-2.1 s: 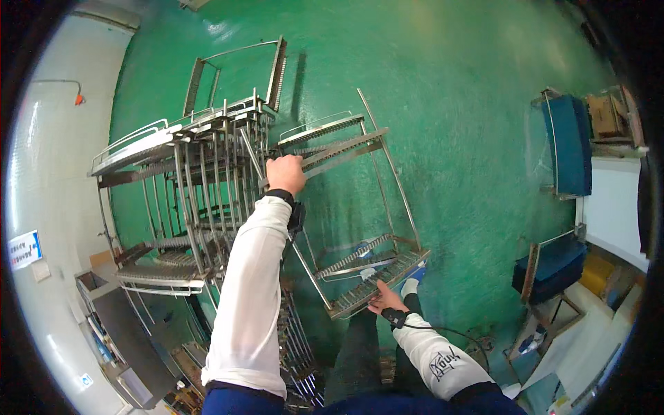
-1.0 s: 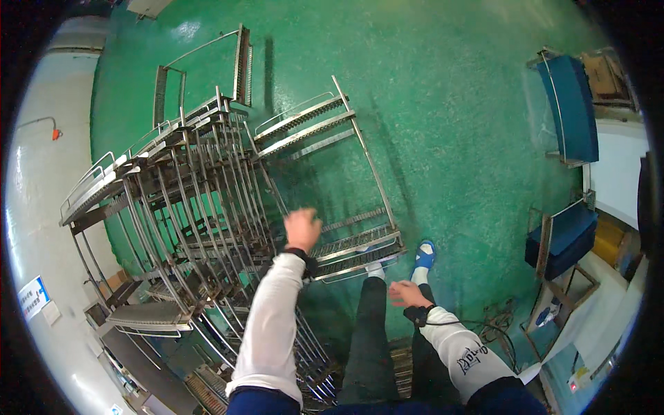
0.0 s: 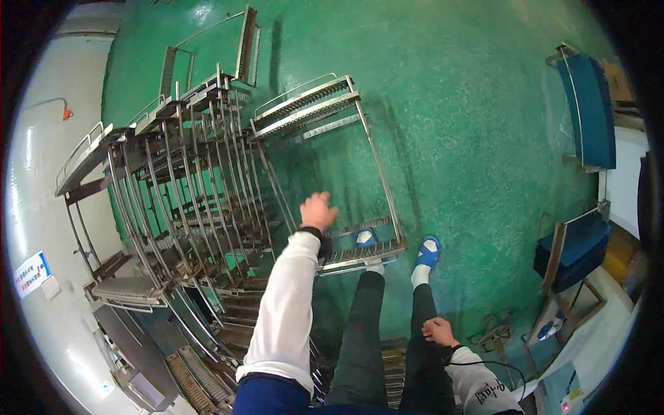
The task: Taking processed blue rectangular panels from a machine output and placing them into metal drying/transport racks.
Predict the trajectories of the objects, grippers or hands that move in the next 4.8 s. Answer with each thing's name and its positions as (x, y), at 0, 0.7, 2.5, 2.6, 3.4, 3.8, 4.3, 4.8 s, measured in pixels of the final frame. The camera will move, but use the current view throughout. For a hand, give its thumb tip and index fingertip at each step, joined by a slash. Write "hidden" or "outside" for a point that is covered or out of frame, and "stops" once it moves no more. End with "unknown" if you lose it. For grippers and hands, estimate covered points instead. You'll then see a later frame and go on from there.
empty metal rack: (327, 182) (333, 175) (353, 194) (352, 193) (346, 171) (346, 171) hidden hidden
left hand: (335, 210)/(327, 195) (312, 129)/(300, 105) (387, 298)/(381, 289) (387, 298)/(382, 289) (529, 310)/(522, 299) (550, 232)/(538, 225) (603, 146)/(595, 141) (605, 100)/(594, 92)
right hand: (425, 322)/(424, 324) (415, 335)/(412, 338) (462, 347)/(454, 349) (463, 346)/(456, 349) (502, 333)/(500, 335) (521, 316)/(520, 316) (580, 259)/(576, 261) (600, 228)/(594, 233)

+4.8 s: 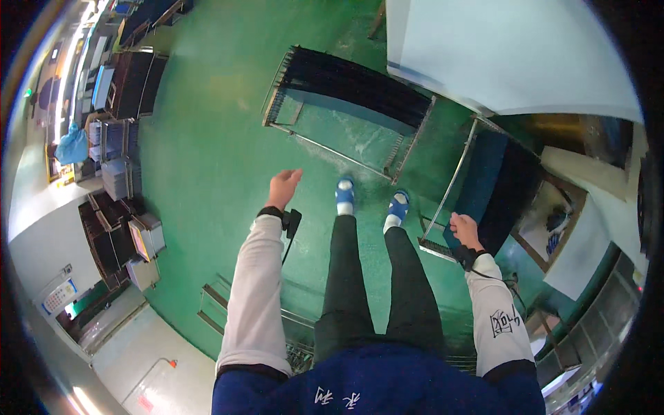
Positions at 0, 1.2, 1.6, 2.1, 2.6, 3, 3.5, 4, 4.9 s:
metal rack of blue panels: (348, 107) (343, 101) (346, 101) (349, 117) (355, 157) (369, 163) (402, 169) (419, 182) (486, 223)
left hand: (298, 171)/(294, 172) (272, 84)/(270, 93) (273, 78)/(270, 89) (266, 105)/(270, 108) (253, 138)/(258, 150) (276, 126)/(275, 135) (307, 99)/(306, 108) (299, 109)/(300, 119) (375, 172)/(375, 185)
right hand: (452, 213)/(451, 222) (438, 118)/(443, 140) (433, 122)/(440, 136) (438, 133)/(437, 125) (433, 157)/(430, 163) (454, 203)/(451, 202) (476, 239)/(474, 234) (498, 243)/(492, 237) (544, 247)/(536, 245)

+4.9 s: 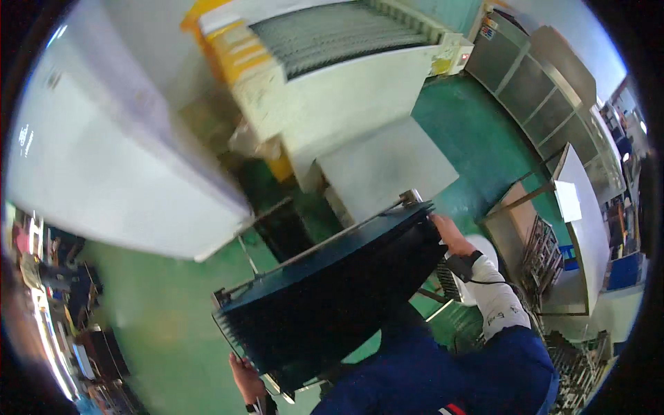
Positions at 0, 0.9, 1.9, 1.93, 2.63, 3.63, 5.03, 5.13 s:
metal rack of blue panels: (332, 294) (384, 185) (388, 151) (388, 151) (385, 139) stops
blue rectangular panel: hidden hidden hidden hidden hidden (403, 128) (323, 11) (323, 11)
left hand: (226, 350)/(238, 357) (261, 254)/(270, 264) (309, 201)/(314, 210) (310, 201)/(314, 211) (303, 212)/(310, 220) (329, 285)/(334, 284) (362, 303)/(364, 302) (362, 299)/(365, 296)
right hand: (429, 210)/(427, 217) (457, 134)/(453, 144) (441, 118)/(442, 125) (442, 118)/(443, 126) (421, 156)/(411, 140) (420, 136)/(421, 133) (333, 30)/(330, 38) (335, 31)/(333, 39)

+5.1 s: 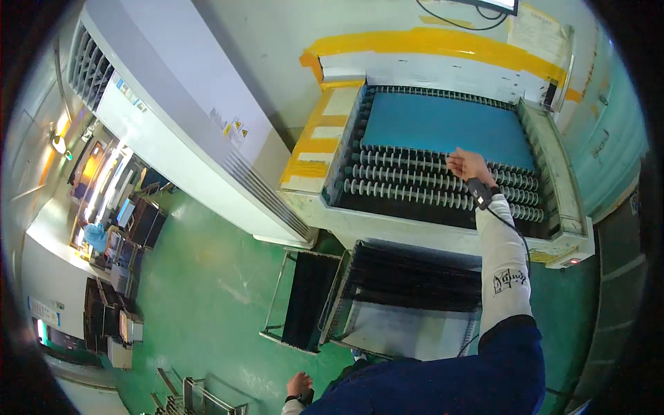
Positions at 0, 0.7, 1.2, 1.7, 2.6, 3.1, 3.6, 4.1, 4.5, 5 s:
blue rectangular panel: hidden hidden (379, 328) (389, 326) (429, 207) (436, 185) stops
blue rectangular panel: hidden hidden hidden hidden hidden hidden hidden hidden (420, 306) (409, 324)
left hand: (299, 372)/(304, 372) (320, 370)/(322, 372) (309, 367)/(312, 368) (299, 362)/(302, 363) (312, 359)/(314, 361) (315, 366)/(318, 368) (317, 366)/(320, 368) (316, 368)/(319, 369) (313, 366)/(316, 368) (310, 363)/(314, 365)
right hand: (457, 148)/(451, 155) (417, 312)/(419, 301) (414, 323)/(413, 311) (422, 317)/(426, 316) (490, 236)/(489, 233) (470, 227)/(461, 238) (419, 308)/(419, 299) (416, 320)/(414, 310) (411, 325)/(411, 320) (413, 324)/(418, 322)

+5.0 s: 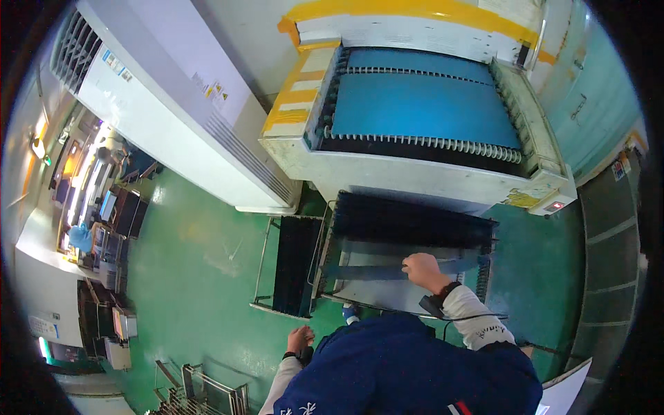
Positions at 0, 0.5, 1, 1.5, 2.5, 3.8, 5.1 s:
blue rectangular panel: (399, 271) (428, 175) (425, 180) (449, 173) (448, 159) (436, 146) (432, 132)
left hand: (304, 326)/(307, 328) (291, 297)/(294, 300) (324, 166)/(320, 158) (406, 138)/(398, 116) (396, 130)/(389, 108) (370, 198)/(364, 170) (321, 286)/(304, 272)
right hand: (404, 270)/(408, 268) (471, 220)/(470, 215) (450, 234)/(450, 228) (453, 232)/(455, 229) (448, 221)/(452, 234) (452, 201)/(451, 206) (453, 182)/(453, 185)

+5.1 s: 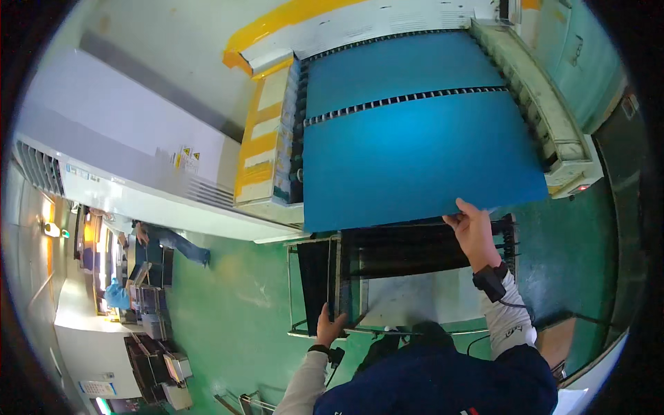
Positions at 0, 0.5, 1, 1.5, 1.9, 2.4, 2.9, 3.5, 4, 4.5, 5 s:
blue rectangular panel: (420, 156) (383, 161) stops
blue rectangular panel: hidden hidden hidden (423, 268) (422, 278) (419, 254) (416, 248) (411, 253) (402, 251) stops
thin stack of blue panels: hidden hidden hidden hidden hidden hidden hidden (229, 321) (229, 321) (229, 321) (282, 339)
left hand: (345, 316)/(327, 303) (354, 317)/(326, 300) (352, 315)/(325, 300) (347, 314)/(324, 299) (348, 314)/(324, 300) (348, 315)/(324, 302) (349, 313)/(327, 300) (347, 307)/(326, 296) (347, 320)/(329, 311) (289, 388)/(296, 372) (294, 386)/(291, 376)
right hand: (461, 200)/(460, 204) (448, 209)/(445, 210) (439, 283)/(437, 264) (440, 294)/(433, 274) (440, 290)/(439, 283) (440, 261)/(446, 257) (443, 257)/(447, 247) (441, 245)/(442, 232) (437, 243)/(437, 227) (431, 246)/(431, 232) (434, 244)/(437, 235)

